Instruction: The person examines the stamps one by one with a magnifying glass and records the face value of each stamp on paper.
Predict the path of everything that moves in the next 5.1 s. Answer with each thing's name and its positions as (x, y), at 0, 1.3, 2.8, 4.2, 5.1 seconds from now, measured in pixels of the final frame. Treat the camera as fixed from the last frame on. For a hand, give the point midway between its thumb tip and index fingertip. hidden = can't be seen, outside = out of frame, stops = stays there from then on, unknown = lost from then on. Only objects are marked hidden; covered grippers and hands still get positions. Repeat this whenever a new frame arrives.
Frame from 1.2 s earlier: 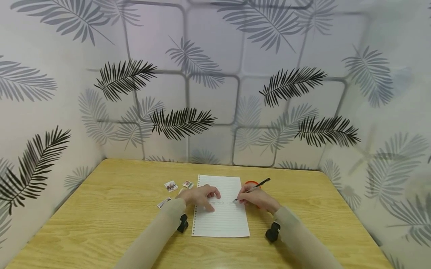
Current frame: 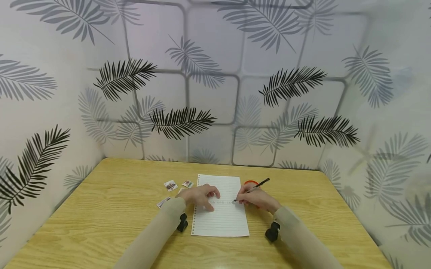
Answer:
black pen: (251, 190) (251, 190) (251, 188) (256, 187) (256, 201)
right hand: (237, 194) (237, 194) (240, 193) (238, 186) (247, 181)

